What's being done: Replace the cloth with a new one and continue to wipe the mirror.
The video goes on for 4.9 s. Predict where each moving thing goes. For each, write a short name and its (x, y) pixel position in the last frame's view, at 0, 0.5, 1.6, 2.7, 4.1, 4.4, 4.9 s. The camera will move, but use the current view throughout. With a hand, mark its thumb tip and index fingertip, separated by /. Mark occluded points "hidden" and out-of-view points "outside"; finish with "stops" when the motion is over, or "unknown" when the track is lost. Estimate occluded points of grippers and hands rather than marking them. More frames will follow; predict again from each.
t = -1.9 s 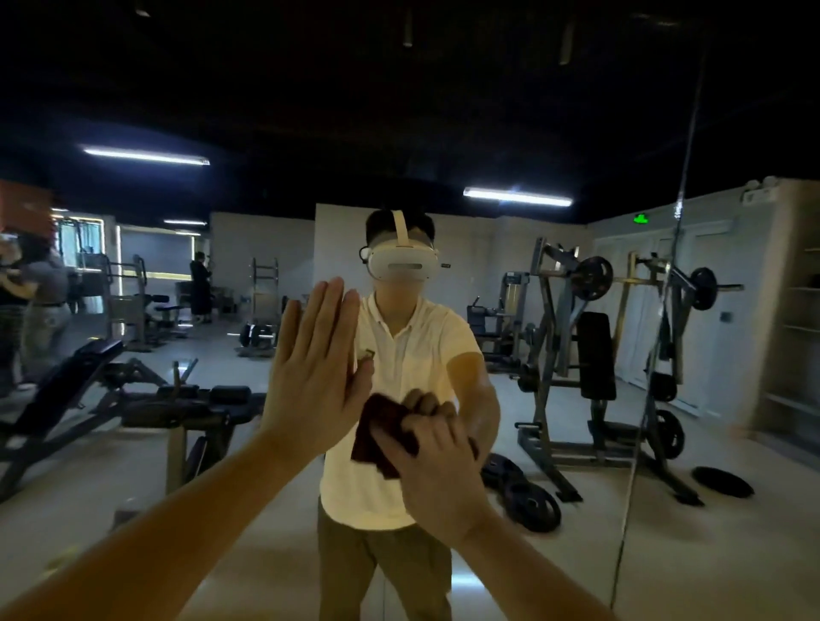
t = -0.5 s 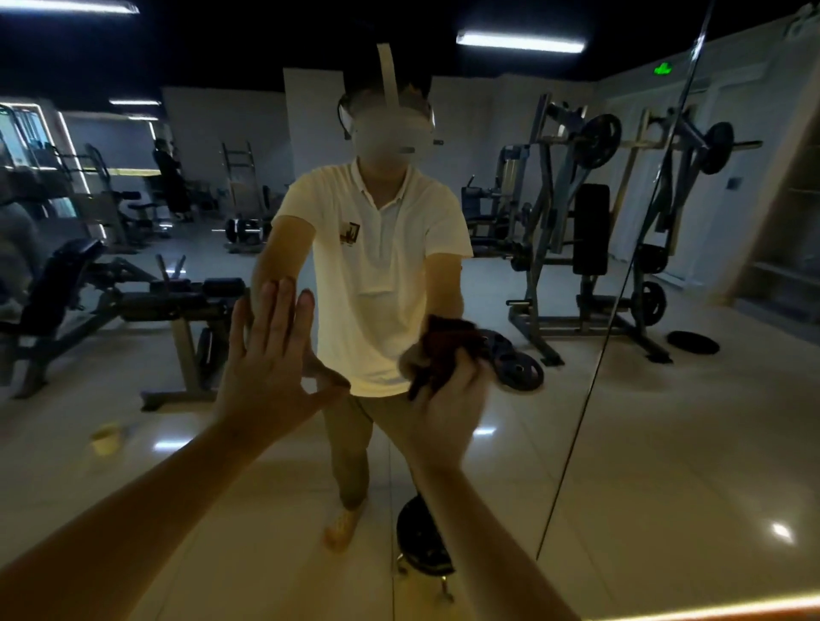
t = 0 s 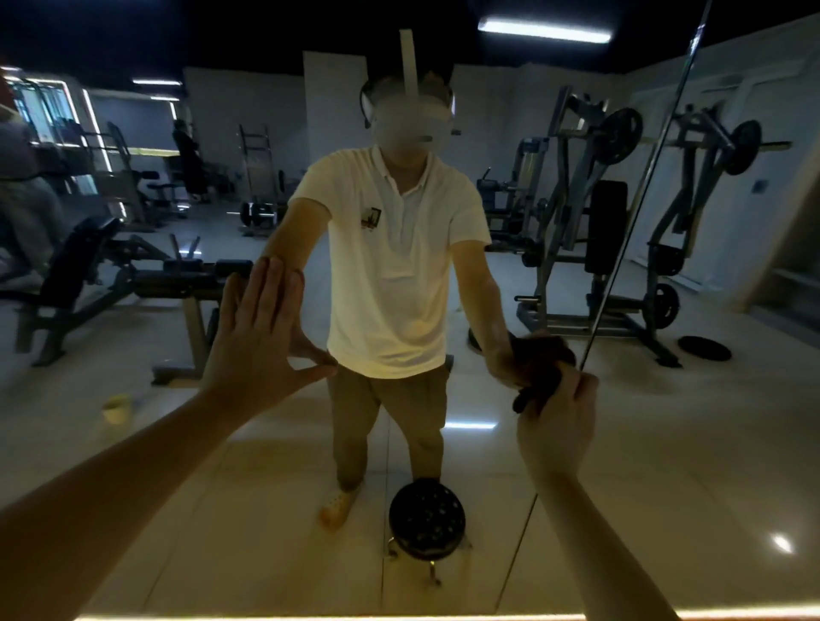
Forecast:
dark red cloth: (543, 371) (422, 356) (304, 259) (345, 63) outside outside outside
left hand: (337, 367)/(290, 272) (242, 334)/(206, 241) (205, 328)/(149, 201) (161, 110)/(106, 2) (171, 77)/outside (167, 79)/outside (47, 23)/outside
right hand: (537, 398)/(554, 368) (406, 388)/(428, 350) (308, 297)/(308, 255) (360, 121)/(349, 34) outside outside outside

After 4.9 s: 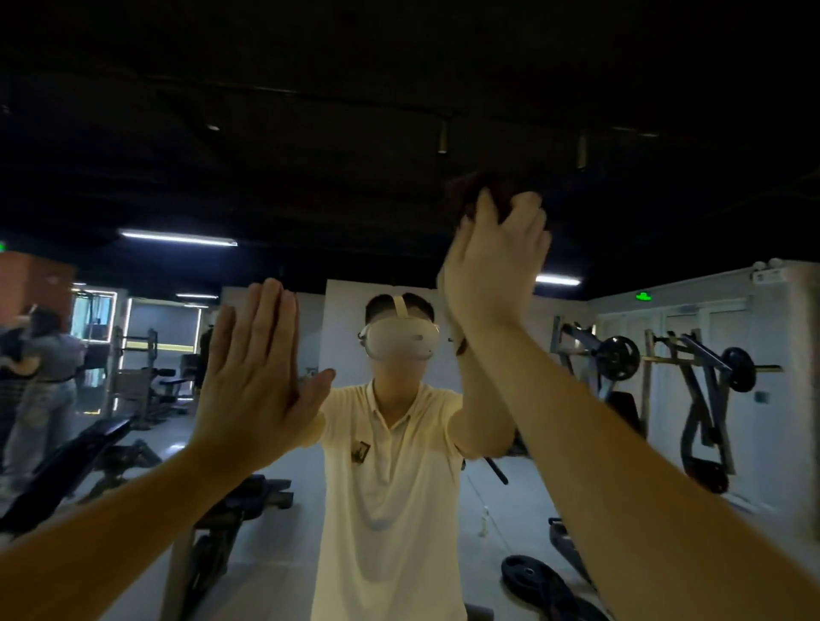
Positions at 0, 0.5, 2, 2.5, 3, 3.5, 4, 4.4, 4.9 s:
dark red cloth: (487, 202) (518, 191) (326, 319) (271, 499) (337, 409) (541, 500) outside outside outside
left hand: (327, 364)/(283, 291) (322, 378)/(281, 304) (257, 473)/(225, 395) (269, 499)/(226, 398) (267, 491)/(226, 399) outside/(222, 541) outside/(217, 545) outside/(214, 546) outside/(178, 573)
right hand: (471, 222)/(486, 200) (501, 208)/(517, 187) (326, 343)/(331, 319) (282, 533)/(272, 482) (323, 448)/(347, 402) (540, 530)/(537, 490) outside outside outside

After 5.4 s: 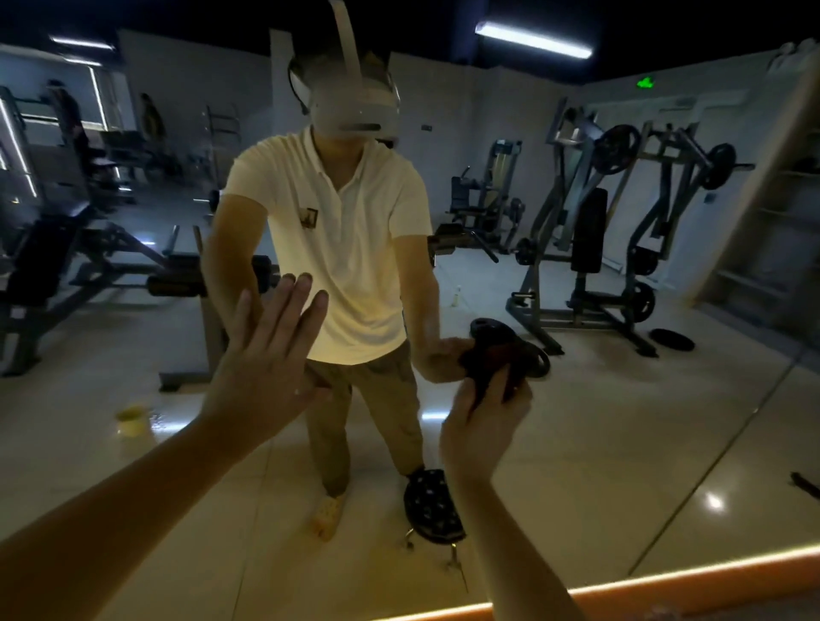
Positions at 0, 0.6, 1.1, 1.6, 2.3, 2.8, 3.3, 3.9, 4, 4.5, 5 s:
dark red cloth: (496, 364) (451, 353) (344, 353) (503, 216) (586, 43) outside outside (387, 20) outside (351, 65) outside
left hand: (328, 386)/(314, 289) (331, 386)/(315, 290) (338, 380)/(315, 294) (275, 269)/(257, 164) (310, 157)/(264, 37) outside outside outside outside outside outside
right hand: (474, 380)/(496, 367) (450, 371)/(459, 350) (347, 386)/(342, 361) (493, 237)/(505, 210) (563, 69)/(587, 42) outside outside (405, 74)/(391, 4) outside (376, 132)/(344, 56) outside

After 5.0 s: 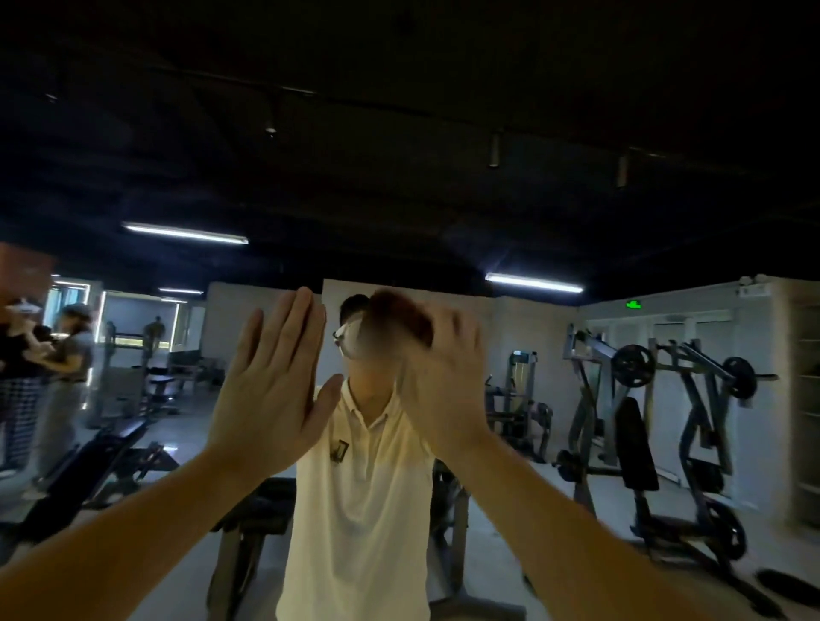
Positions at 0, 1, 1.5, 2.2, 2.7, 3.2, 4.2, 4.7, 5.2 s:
dark red cloth: (398, 321) (582, 248) (401, 281) (445, 364) (567, 471) (350, 559) outside outside outside
left hand: (338, 368)/(311, 303) (335, 371)/(309, 303) (336, 372)/(309, 304) (343, 376)/(312, 305) (338, 517)/(297, 445) (328, 512)/(295, 446) outside/(143, 571) outside/(145, 578) outside/(148, 578)
right hand: (404, 357)/(394, 319) (573, 275)/(586, 248) (389, 325)/(404, 281) (421, 409)/(449, 361) (560, 482)/(556, 466) (344, 594)/(354, 558) outside outside outside

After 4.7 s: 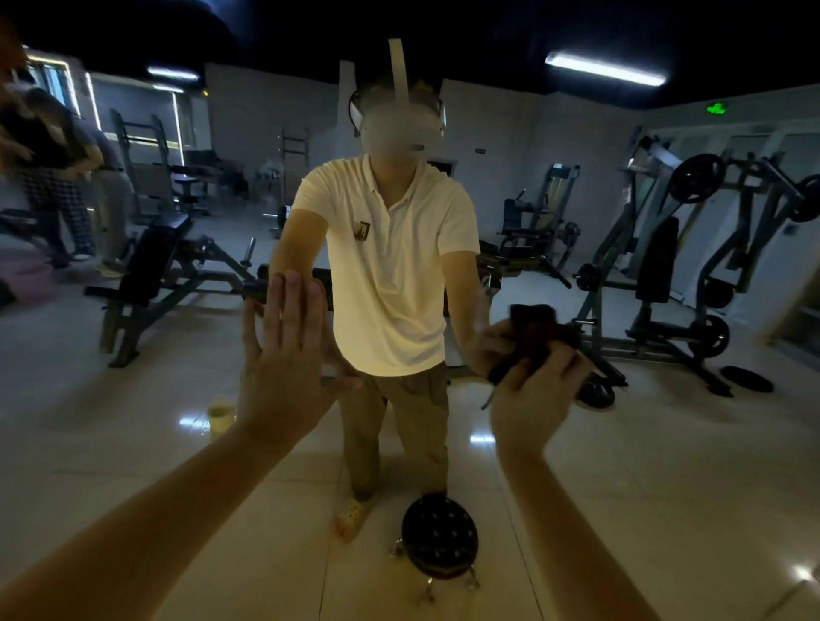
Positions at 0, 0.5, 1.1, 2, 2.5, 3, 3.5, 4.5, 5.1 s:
dark red cloth: (534, 339) (366, 365) (374, 353) (347, 268) (360, 182) outside outside outside outside
left hand: (363, 372)/(304, 284) (367, 368)/(308, 283) (357, 379)/(303, 285) (245, 335)/(229, 191) (257, 277)/(224, 169) (304, 51)/outside (290, 67)/outside (162, 55)/outside (100, 69)/outside
right hand: (532, 363)/(549, 343) (373, 395)/(371, 370) (371, 388)/(370, 357) (352, 301)/(350, 266) (377, 228)/(363, 178) outside outside (184, 55)/outside outside

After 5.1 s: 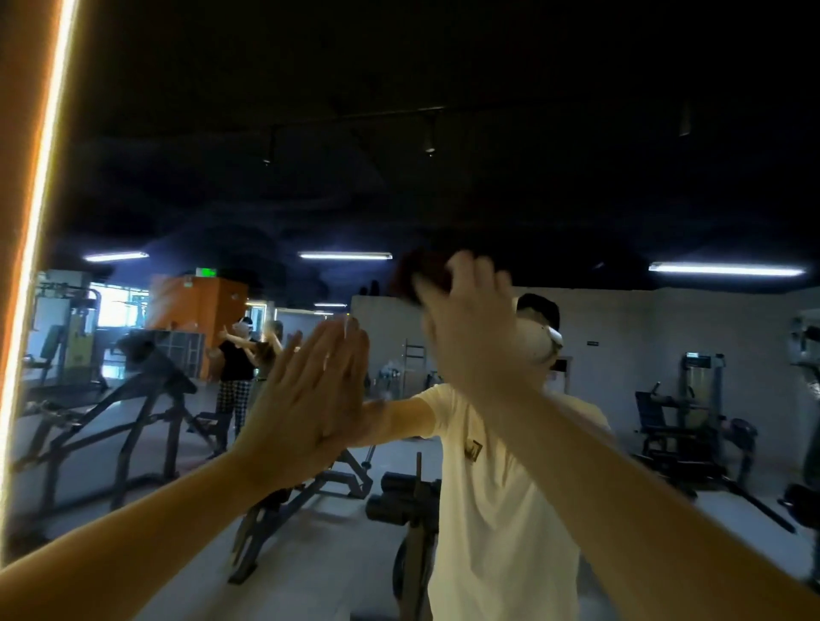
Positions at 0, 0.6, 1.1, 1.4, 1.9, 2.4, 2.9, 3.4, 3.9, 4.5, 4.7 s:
dark red cloth: (423, 275) (414, 201) (422, 187) (318, 318) (322, 237) (532, 269) (420, 343) (428, 381) (659, 464) (368, 535) (562, 538)
left hand: (373, 408)/(353, 334) (334, 377)/(301, 314) (336, 386)/(300, 320) (335, 388)/(300, 318) (338, 393)/(297, 321) (338, 392)/(296, 321) (340, 403)/(298, 321) (316, 469)/(286, 387) (396, 606)/(332, 454) (392, 578)/(330, 453) (391, 605)/(330, 454)
right hand: (428, 313)/(427, 278) (419, 233)/(424, 202) (429, 218)/(432, 186) (330, 348)/(319, 318) (329, 270)/(328, 243) (520, 304)/(537, 263) (419, 376)/(410, 369) (420, 421)/(430, 383) (660, 496)/(666, 460) (374, 591)/(361, 548) (552, 565)/(550, 547)

